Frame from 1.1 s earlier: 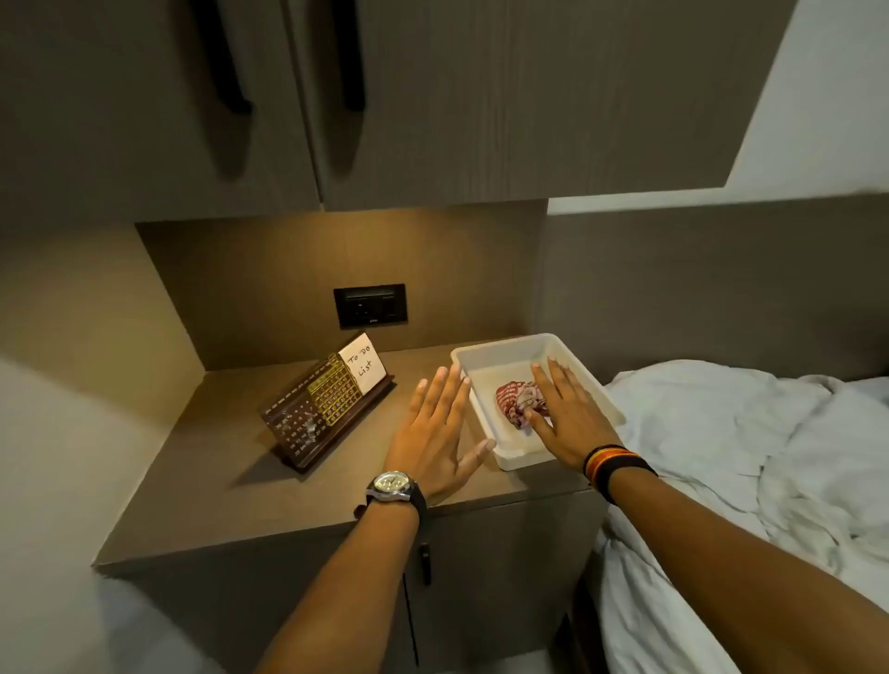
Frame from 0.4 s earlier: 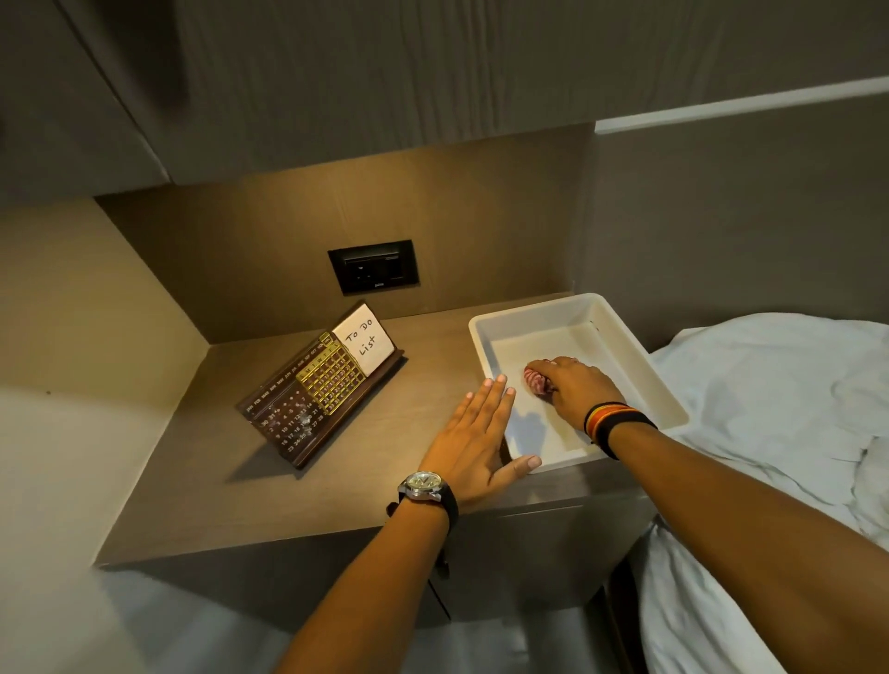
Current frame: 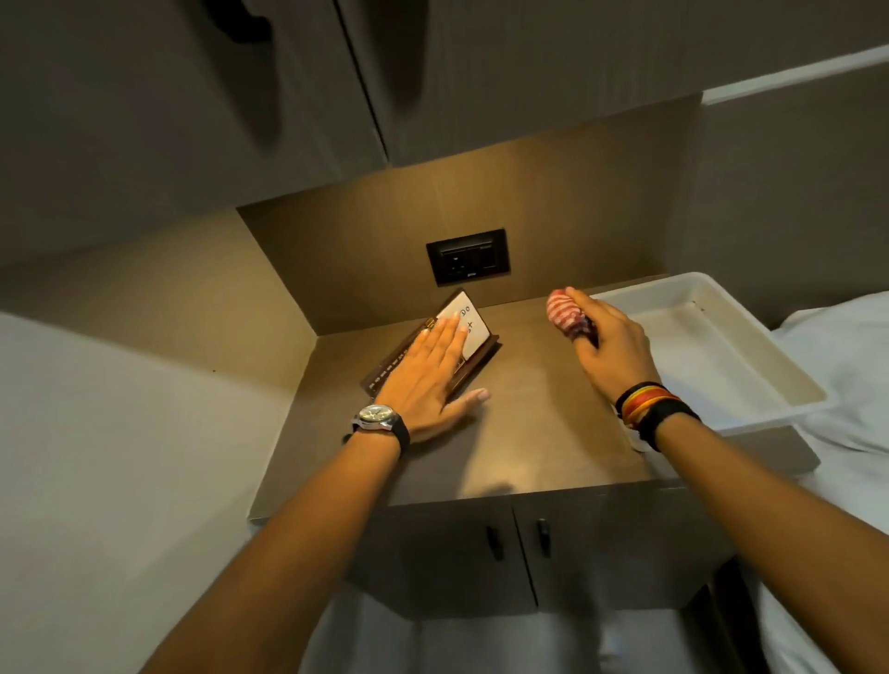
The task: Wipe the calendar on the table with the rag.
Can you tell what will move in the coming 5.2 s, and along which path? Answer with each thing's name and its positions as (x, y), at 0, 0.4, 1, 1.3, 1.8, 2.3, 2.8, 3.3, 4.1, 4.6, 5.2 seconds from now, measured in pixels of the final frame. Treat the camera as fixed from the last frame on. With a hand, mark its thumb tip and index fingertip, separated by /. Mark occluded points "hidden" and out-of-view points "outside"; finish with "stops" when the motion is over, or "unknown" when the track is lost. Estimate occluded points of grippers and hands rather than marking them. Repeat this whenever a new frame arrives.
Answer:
red and white checked rag: (567, 314) (432, 367) (402, 402) (406, 408) (388, 403) (410, 401) (424, 383) (437, 326) (449, 352) (421, 405) (427, 376)
left hand: (481, 388)/(456, 323) (387, 422)/(390, 326) (394, 423)/(402, 329) (399, 421)/(405, 328) (398, 418)/(400, 330) (404, 422)/(402, 329) (409, 423)/(405, 329) stops
right hand: (572, 334)/(567, 292) (439, 385)/(435, 345) (405, 417)/(412, 377) (402, 432)/(411, 390) (393, 425)/(393, 382) (418, 419)/(411, 381) (428, 414)/(425, 370) (451, 346)/(437, 309) (460, 374)/(447, 337) (431, 420)/(422, 381) (430, 406)/(420, 367)

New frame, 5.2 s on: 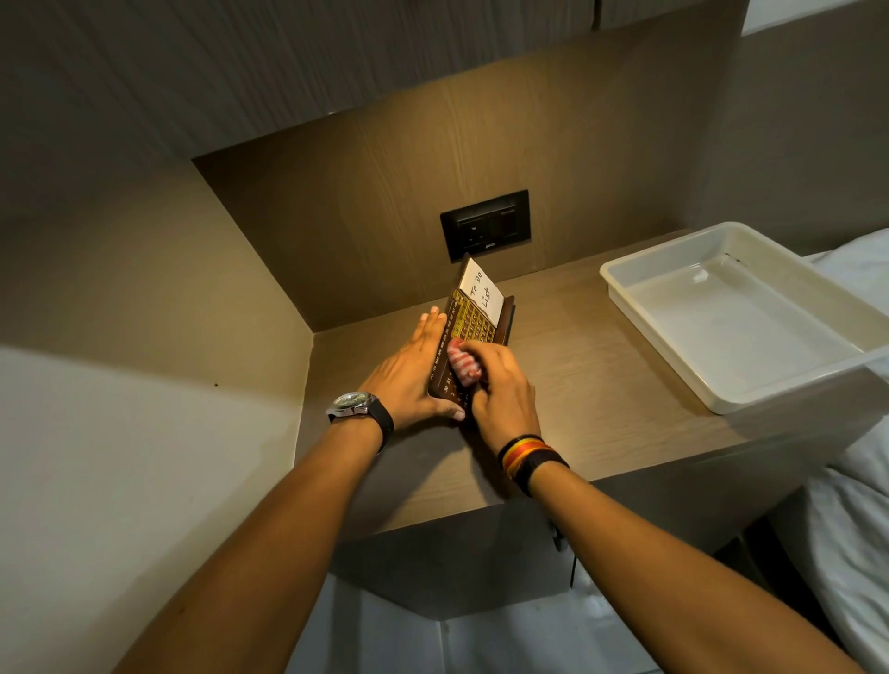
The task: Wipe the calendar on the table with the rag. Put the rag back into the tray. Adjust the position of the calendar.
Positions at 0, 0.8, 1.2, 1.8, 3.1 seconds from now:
red and white checked rag: (464, 363) (652, 271) (691, 319) (717, 315) (717, 315)
left hand: (465, 416)/(438, 310) (619, 360)/(562, 274) (722, 349)/(655, 306) (620, 346)/(543, 330) (406, 340)/(388, 349)
right hand: (478, 395)/(463, 353) (699, 286)/(670, 248) (718, 330)/(699, 286) (577, 279)/(566, 243) (556, 312)/(537, 291)

